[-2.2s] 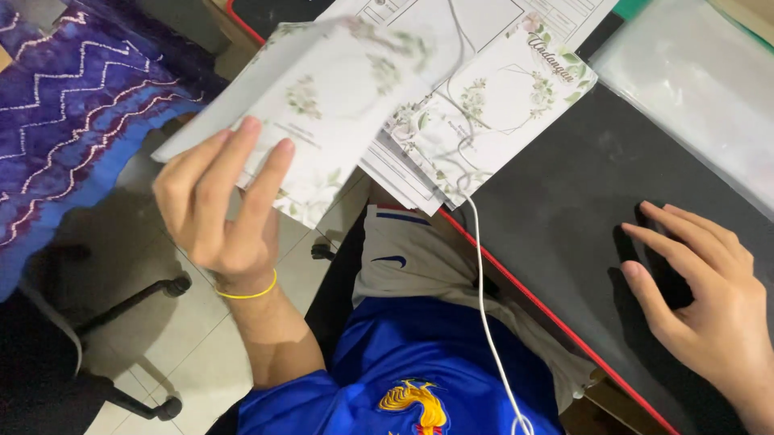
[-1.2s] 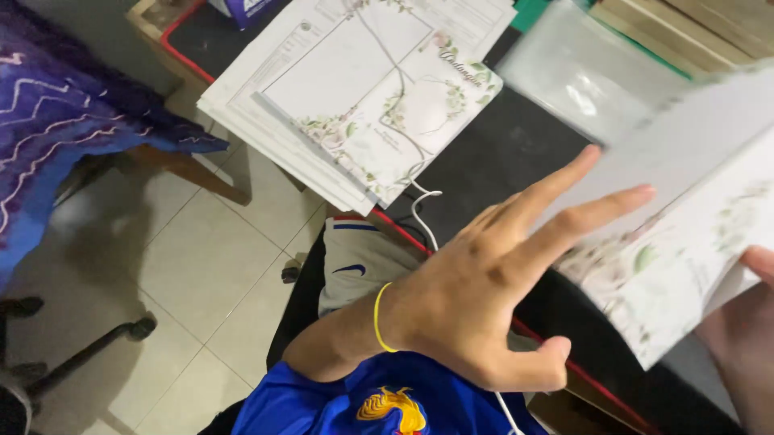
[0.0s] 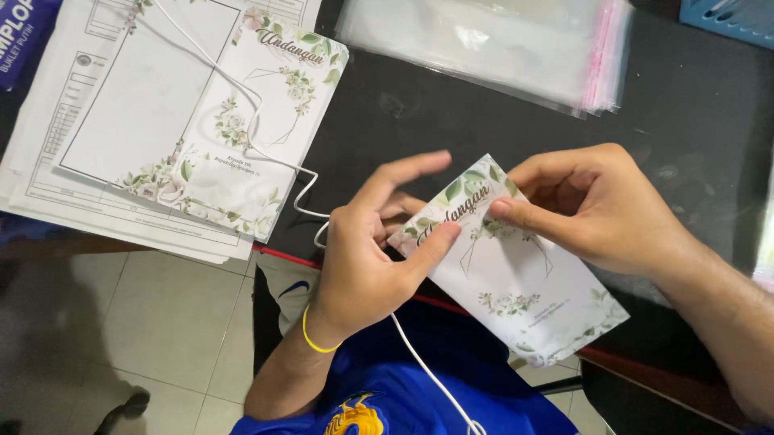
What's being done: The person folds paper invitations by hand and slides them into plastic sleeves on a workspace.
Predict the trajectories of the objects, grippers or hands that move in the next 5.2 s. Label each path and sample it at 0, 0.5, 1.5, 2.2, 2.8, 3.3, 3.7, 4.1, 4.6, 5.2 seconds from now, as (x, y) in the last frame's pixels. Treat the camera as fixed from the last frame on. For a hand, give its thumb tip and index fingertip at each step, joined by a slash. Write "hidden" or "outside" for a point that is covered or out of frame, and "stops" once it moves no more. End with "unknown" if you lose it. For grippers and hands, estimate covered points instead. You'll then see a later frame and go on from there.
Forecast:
floral paper invitation: (508, 260) (515, 243) (571, 183) (572, 157) (556, 149) (538, 218) (521, 238) (465, 183) (728, 143) (742, 110)
left hand: (457, 226)/(452, 180) (431, 202)/(420, 178) (459, 228)/(460, 200) (453, 224)/(439, 172) (447, 215)/(438, 170) (414, 187)/(424, 159) (440, 212)/(398, 123) (436, 201)/(402, 147) (526, 236)/(527, 238) (545, 108)/(558, 48)
right hand: (491, 214)/(481, 200) (508, 239)/(509, 227) (603, 136)/(614, 107) (627, 98)/(638, 82) (618, 93)/(620, 81) (620, 198)/(636, 197) (528, 224)/(521, 229) (499, 185)/(494, 189) outside outside

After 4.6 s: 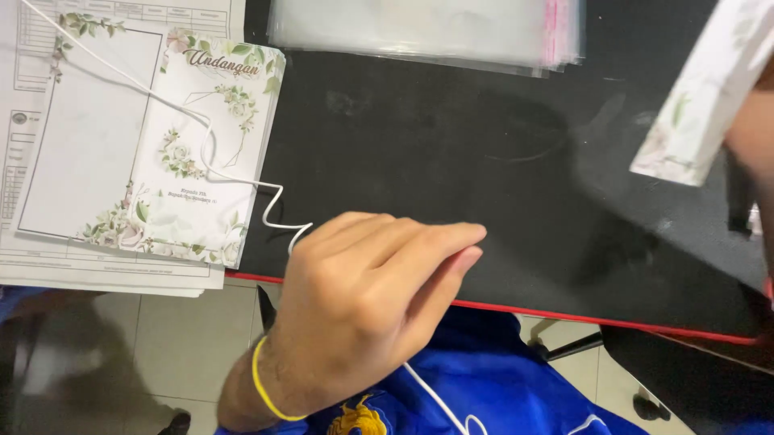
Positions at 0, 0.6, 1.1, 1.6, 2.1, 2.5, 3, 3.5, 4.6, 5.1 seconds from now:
floral paper invitation: (704, 79) (707, 43) (733, 34) (696, 84) (692, 101) (702, 126) (692, 180) (691, 219) (641, 287) (620, 288)
clear plastic sleeve: hidden outside outside (442, 139) (443, 134) (442, 131) (439, 126) (442, 125) (441, 121) (432, 113)
left hand: (468, 235)/(470, 237) (501, 78)/(502, 10) (504, 55)/(498, 59) (477, 269)/(473, 240) (481, 248)/(468, 236) (477, 236)/(470, 227) (469, 216)/(490, 204) (479, 208)/(505, 211) (498, 238)/(499, 205) (466, 192)/(491, 178)
right hand: outside/(759, 35) (755, 43)/(770, 59) outside (761, 38)/outside (739, 36)/(721, 24) (716, 58)/(692, 12) (705, 125)/(660, 60) (713, 170)/(656, 113) (593, 242)/(590, 261) (588, 243)/(592, 260)

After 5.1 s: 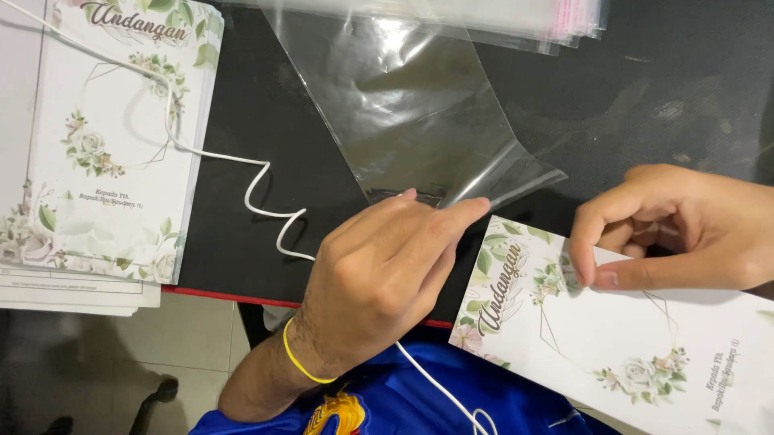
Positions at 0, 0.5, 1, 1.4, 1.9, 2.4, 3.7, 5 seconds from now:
floral paper invitation: (623, 338) (612, 322) (610, 320) (612, 311) (596, 294) (589, 286) (579, 212) (600, 181)
clear plastic sleeve: (405, 115) (397, 111) (396, 108) (400, 110) (400, 115) (403, 118) (421, 102) (469, 119)
left hand: (446, 216)/(477, 206) (454, 221)/(464, 215) (456, 221)/(465, 211) (463, 227)/(470, 218) (480, 252)/(489, 240) (517, 329)/(512, 275) (501, 280)/(510, 267) (564, 191)/(634, 146)
right hand: (590, 278)/(593, 298) (597, 265)/(601, 278) (610, 260)/(612, 271) (611, 255)/(627, 267) (608, 242)/(614, 260) (595, 239)/(667, 224) (628, 199)/(684, 180) (637, 149)/(686, 128)

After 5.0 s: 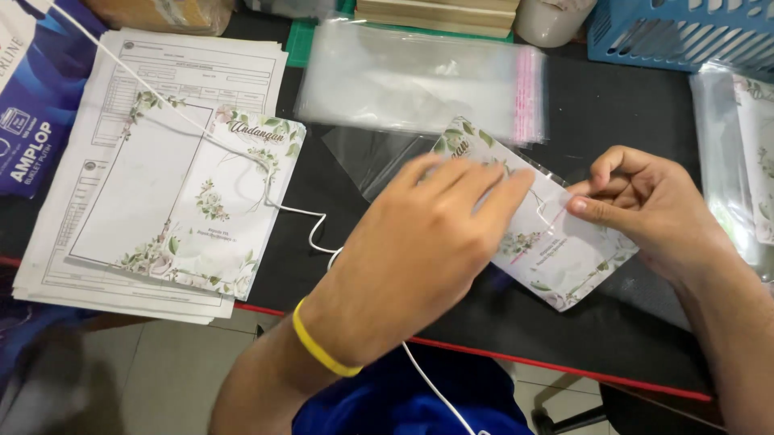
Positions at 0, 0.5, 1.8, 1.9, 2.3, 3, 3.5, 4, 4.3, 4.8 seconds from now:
floral paper invitation: (538, 217) (544, 170) (447, 161) (447, 162) (451, 177) (467, 163) (531, 111) (526, 112) (520, 113) (501, 105)
clear plastic sleeve: (453, 181) (481, 165) (451, 158) (451, 158) (461, 178) (476, 172) (544, 122) (536, 124) (538, 124) (514, 114)
left hand: (498, 207)/(528, 182) (500, 136)/(493, 129) (541, 153)/(558, 138) (546, 156)/(564, 140) (557, 165)/(573, 150) (575, 176)/(617, 110) (604, 173)/(600, 185) (614, 171)/(624, 169) (612, 163)/(624, 161) (551, 179)/(571, 178)
right hand: (574, 206)/(600, 192) (604, 197)/(631, 185) (601, 196)/(593, 184) (587, 205)/(594, 200) (585, 221)/(566, 216) (570, 194)/(559, 191) (619, 143)/(599, 140) (618, 143)/(596, 139) (622, 149)/(614, 145) (691, 146)/(703, 152)

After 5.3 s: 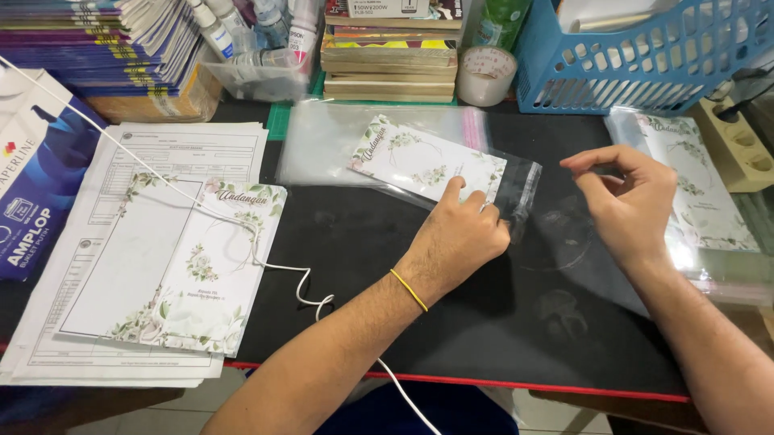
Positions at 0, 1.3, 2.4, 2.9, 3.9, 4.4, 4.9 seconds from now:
floral paper invitation: (427, 163) (526, 164) (734, 158) (679, 183) (677, 180) hidden hidden
clear plastic sleeve: (440, 169) (557, 156) (728, 187) (674, 204) (677, 202) hidden hidden
floral paper invitation: (175, 261) (175, 261) (175, 261) (175, 261) (175, 261) (175, 261) (169, 296)
left hand: (480, 222)/(485, 240) (579, 39)/(591, 50) (705, 218)/(724, 233) (689, 229)/(691, 177) (573, 204)/(553, 187) (233, 301)/(202, 268) (247, 386)/(171, 339)
right hand: (584, 173)/(571, 168) (539, 184)/(525, 247) (761, 155)/(750, 143) (707, 169)/(721, 147) (710, 169)/(711, 164) unknown

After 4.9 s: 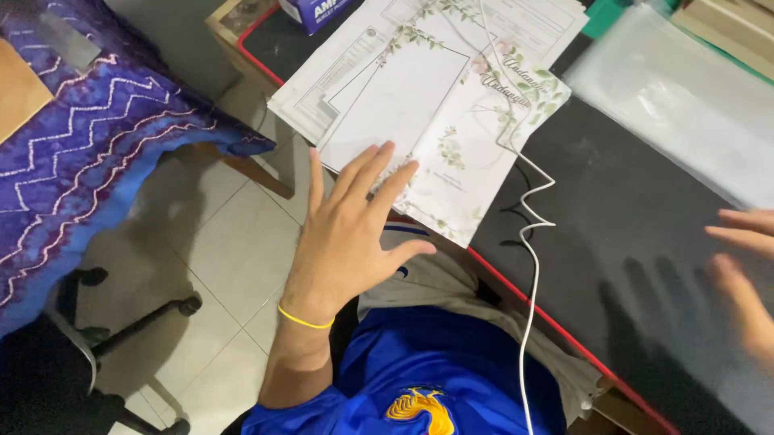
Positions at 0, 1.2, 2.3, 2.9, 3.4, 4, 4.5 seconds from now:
floral paper invitation: (438, 127) (759, 257) (669, 331) (664, 336) (666, 338) (670, 296) (639, 291)
left hand: (434, 248)/(412, 165) (667, 338)/(706, 275) (646, 263)/(651, 228) (635, 263)/(637, 223) (637, 265)/(638, 226) (609, 243)/(595, 224) (591, 237)/(573, 216)
right hand: (698, 251)/(694, 222) outside/(753, 197) (709, 275)/(698, 270) (694, 276)/(689, 268) (696, 276)/(689, 268) outside outside

